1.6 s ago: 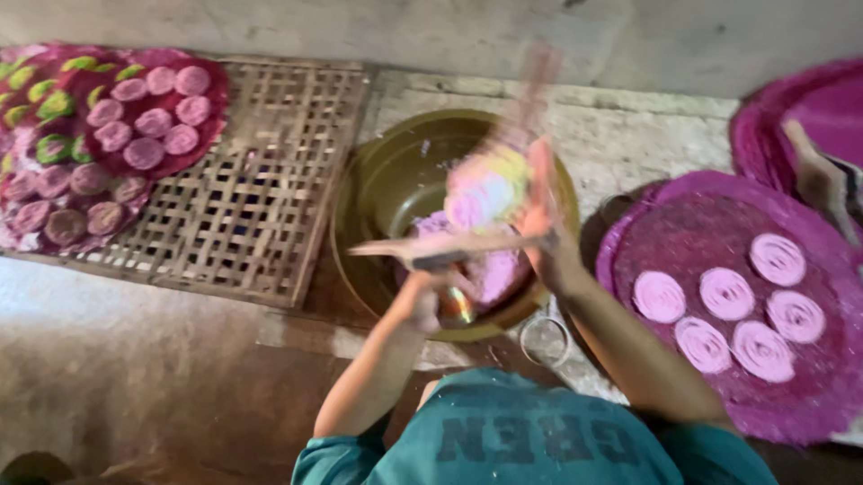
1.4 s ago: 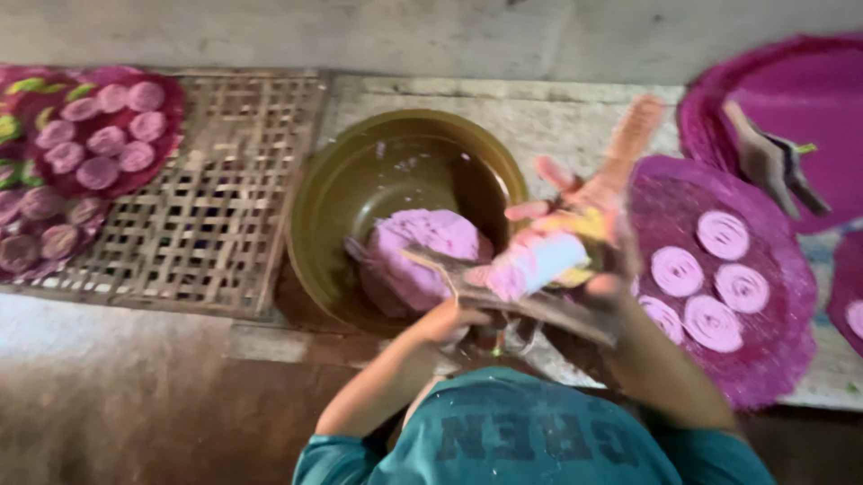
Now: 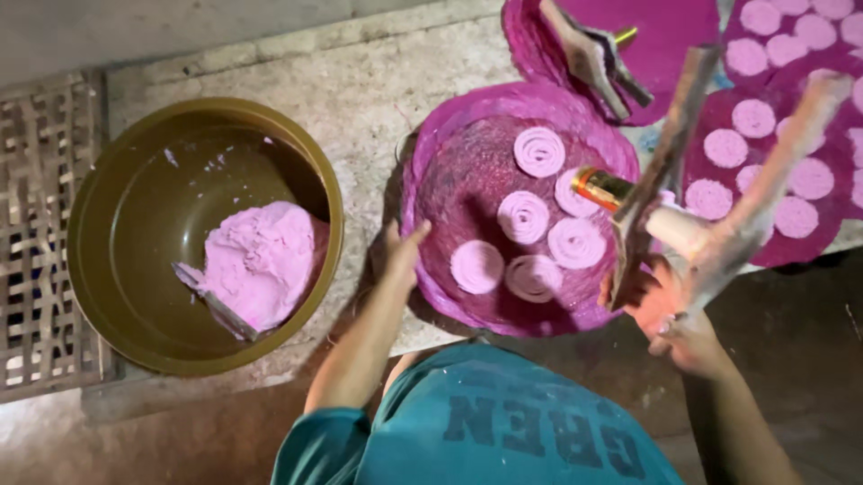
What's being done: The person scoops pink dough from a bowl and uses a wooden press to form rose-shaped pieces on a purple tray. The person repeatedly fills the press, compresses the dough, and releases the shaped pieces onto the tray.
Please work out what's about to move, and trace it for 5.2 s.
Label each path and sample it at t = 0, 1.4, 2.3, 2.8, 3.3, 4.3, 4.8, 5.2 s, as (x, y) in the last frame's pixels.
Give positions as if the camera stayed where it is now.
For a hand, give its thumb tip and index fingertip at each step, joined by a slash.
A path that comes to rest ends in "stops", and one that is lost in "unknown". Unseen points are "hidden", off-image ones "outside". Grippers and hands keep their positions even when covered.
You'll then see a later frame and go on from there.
wooden dough press with copper-coloured barrel: (681, 229) (506, 205) (577, 186) (585, 215) (521, 206) (485, 198) (489, 183) (523, 204)
left hand: (427, 222)/(405, 211) (381, 146)/(416, 145) (490, 257)/(496, 222) (365, 201)/(353, 171) (407, 151)/(436, 141) (354, 136)/(392, 138) (370, 116)/(400, 118) (405, 147)/(432, 146)
right hand: (659, 320)/(637, 253) (564, 233)/(555, 268) (636, 223)/(603, 252) (660, 245)/(624, 265) (585, 233)/(571, 263) (552, 228)/(566, 266) (549, 208)/(557, 250) (589, 228)/(593, 270)

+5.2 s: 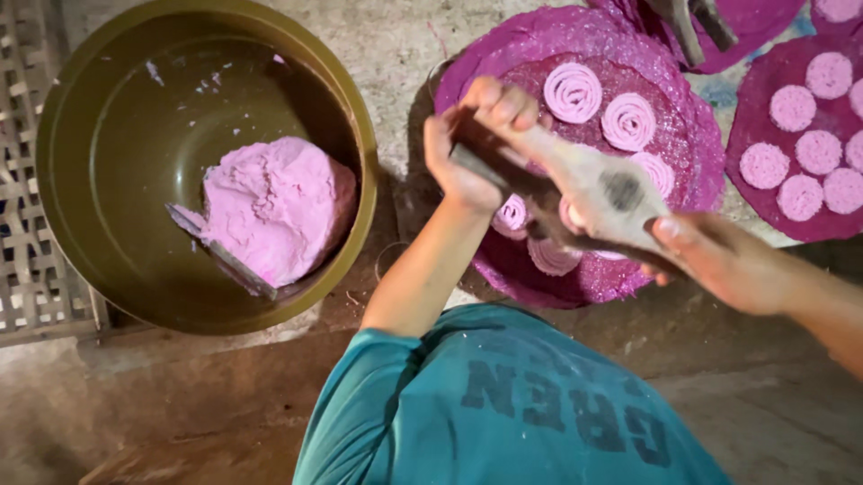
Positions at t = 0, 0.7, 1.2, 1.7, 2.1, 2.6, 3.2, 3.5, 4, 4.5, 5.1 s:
wooden dough press with copper-coloured barrel: (587, 189) (565, 211) (606, 177) (628, 195) (619, 172) (580, 137) (485, 128) (482, 151) (555, 218) (565, 184) (604, 130)
left hand: (445, 106)/(482, 108) (427, 127)/(461, 126) (431, 59)/(482, 61) (468, 63)/(517, 70) (485, 53)/(528, 52) (455, 29)/(493, 27) (315, 26)/(355, 25) (314, 62)/(351, 61) (424, 124)/(460, 121) (444, 94)/(492, 84) (443, 168)/(443, 147)
right hand: (659, 220)/(649, 263) (636, 229)/(624, 275) (692, 212)/(660, 257) (710, 230)/(661, 262) (687, 198)/(651, 240) (638, 167)/(618, 200) (556, 152)/(555, 190) (551, 174)/(540, 204) (622, 236)/(597, 279) (645, 219)/(595, 259) (680, 186)/(586, 189)

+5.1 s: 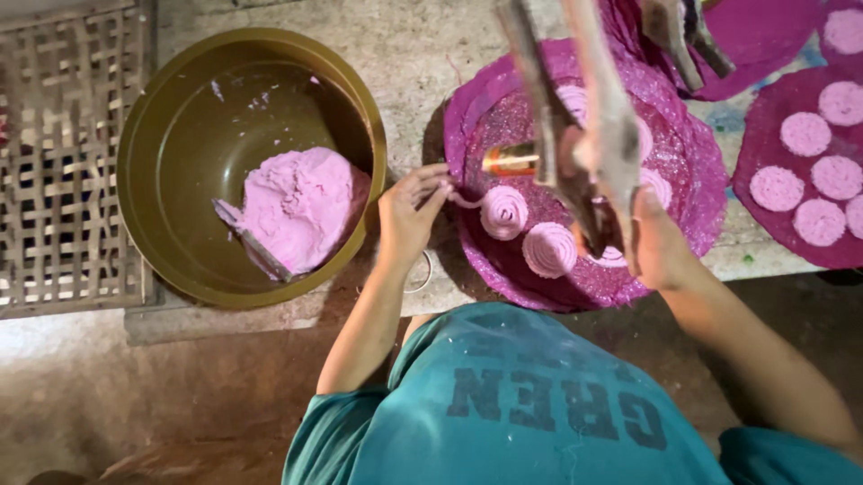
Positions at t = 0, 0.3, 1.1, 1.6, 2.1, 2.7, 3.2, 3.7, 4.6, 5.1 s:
wooden dough press with copper-coloured barrel: (587, 148) (656, 184) (714, 234) (713, 231) (705, 230) (700, 227) (703, 220) (741, 214) (574, 203) (551, 183)
left hand: (448, 190)/(449, 171) (444, 223)/(448, 207) (463, 254)/(461, 248) (488, 261)/(473, 253) (495, 271)/(476, 257) (474, 257)/(462, 250) (293, 204)/(259, 188) (470, 163)/(439, 137) (426, 127)/(481, 95) (442, 104)/(469, 121)
right hand: (656, 194)/(579, 205) (718, 250)/(626, 225) (760, 299)/(675, 257) (757, 294)/(672, 261) (751, 288)/(672, 255) (744, 288)/(665, 256) (747, 277)/(669, 249) (788, 282)/(704, 242) (647, 222)/(613, 255) (605, 202)/(607, 241)

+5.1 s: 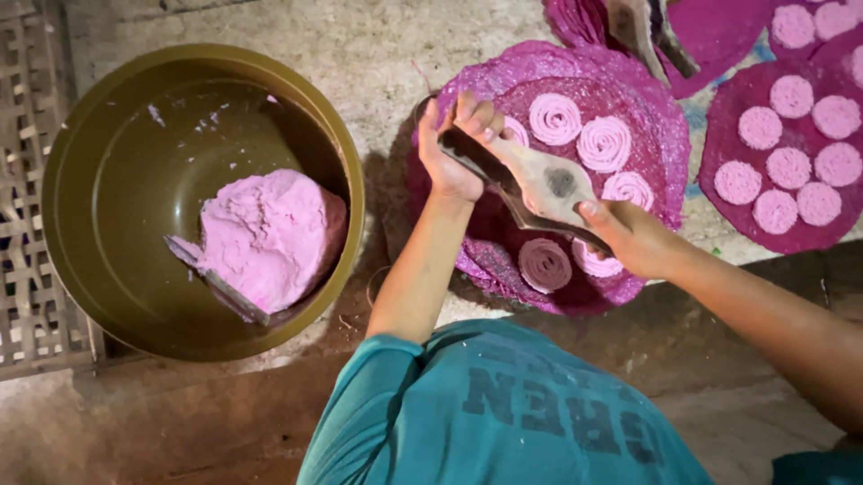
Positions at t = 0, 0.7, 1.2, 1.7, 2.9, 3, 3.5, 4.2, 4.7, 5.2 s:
wooden dough press with copper-coloured barrel: (542, 186) (547, 160) (576, 167) (558, 189) (556, 138) (523, 133) (586, 123) (530, 122) (499, 137) (552, 96)
left hand: (432, 103)/(461, 122) (423, 69)/(459, 90) (446, 81)/(481, 103) (430, 95)/(461, 121) (457, 47)/(477, 67) (415, 41)/(437, 64) (454, 22)/(478, 46) (402, 23)/(431, 44) (367, 53)/(411, 52) (503, 134)/(503, 103)
right hand: (592, 203)/(590, 239) (600, 185)/(599, 223) (630, 186)/(635, 237) (616, 206)/(620, 255) (607, 158)/(611, 192) (574, 151)/(573, 177) (642, 148)/(632, 168) (582, 141)/(575, 150) (560, 156)/(546, 168) (614, 129)/(596, 148)

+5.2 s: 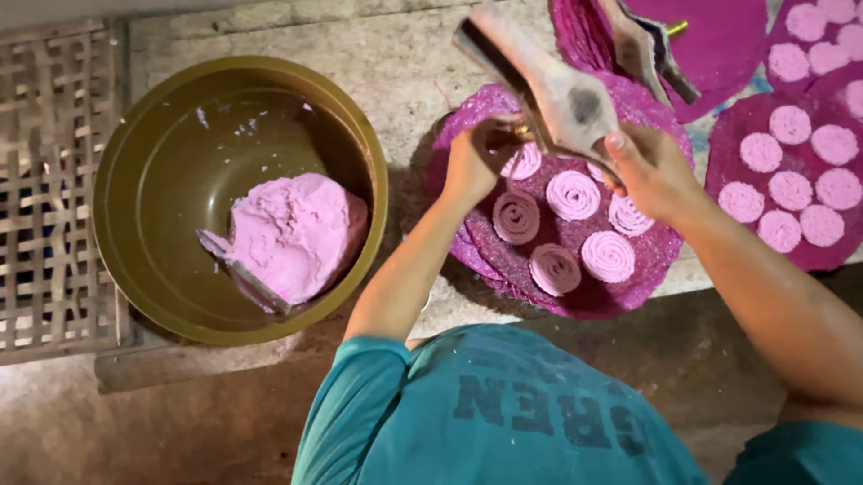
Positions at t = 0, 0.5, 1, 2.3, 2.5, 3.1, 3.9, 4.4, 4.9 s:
wooden dough press with copper-coloured barrel: (560, 108) (670, 156) (697, 244) (703, 250) (704, 256) (714, 261) (653, 111) (348, 86) (378, 114)
left hand: (517, 146)/(517, 119) (484, 174)/(482, 159) (462, 232)/(461, 218) (476, 243)/(472, 226) (472, 236)/(468, 229) (478, 239)/(474, 238) (326, 188)/(300, 161) (460, 261)/(463, 232) (451, 238)/(452, 210)
right hand: (614, 133)/(601, 157) (727, 216)/(663, 224) (739, 304)/(664, 277) (741, 317)/(669, 279) (739, 316)/(660, 290) (736, 318)/(657, 296) (672, 166)/(624, 167) (369, 109)/(385, 101) (634, 177)/(633, 169)

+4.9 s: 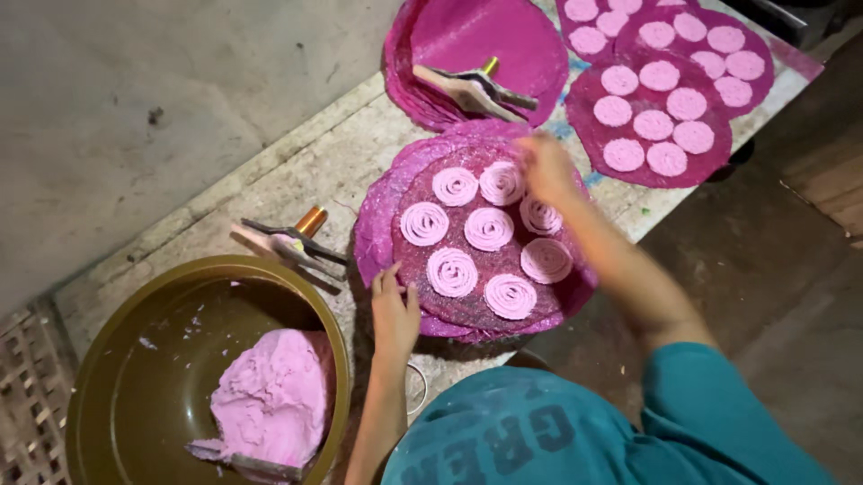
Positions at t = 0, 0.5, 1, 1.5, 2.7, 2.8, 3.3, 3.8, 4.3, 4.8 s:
wooden dough press with copper-coloured barrel: (290, 245) (290, 245) (290, 245) (290, 245) (290, 245) (290, 245) (290, 245) (310, 189) (465, 148) (482, 223)
wooden dough press with gold barrel: (475, 92) (475, 92) (475, 92) (475, 92) (497, 73) (490, 108) (491, 62) (486, 94) stops
round magenta mesh sheet with dough roses: (488, 232) (494, 227) (698, 103) (697, 97) (634, 155) stops
thin white ring: (409, 388) (409, 388) (409, 388) (409, 388) (409, 388) (409, 388) (416, 343) (422, 333) (467, 270) (467, 270)
left hand: (411, 286)/(399, 264) (415, 258)/(405, 227) (565, 125)/(568, 92) (502, 168)/(491, 144) (397, 356)/(387, 353) (405, 321)/(392, 316) (408, 330)/(386, 328) (412, 347)/(406, 349) (434, 249)/(412, 236) (480, 233)/(483, 208)
right hand: (517, 157)/(513, 151) (548, 164)/(550, 160) (749, 76)/(751, 71) (690, 70)/(691, 58) (537, 92)/(524, 100) (530, 119)/(518, 120) (444, 90)/(440, 57) (325, 194)/(333, 201) (518, 116)/(502, 174) (537, 188)/(528, 183)

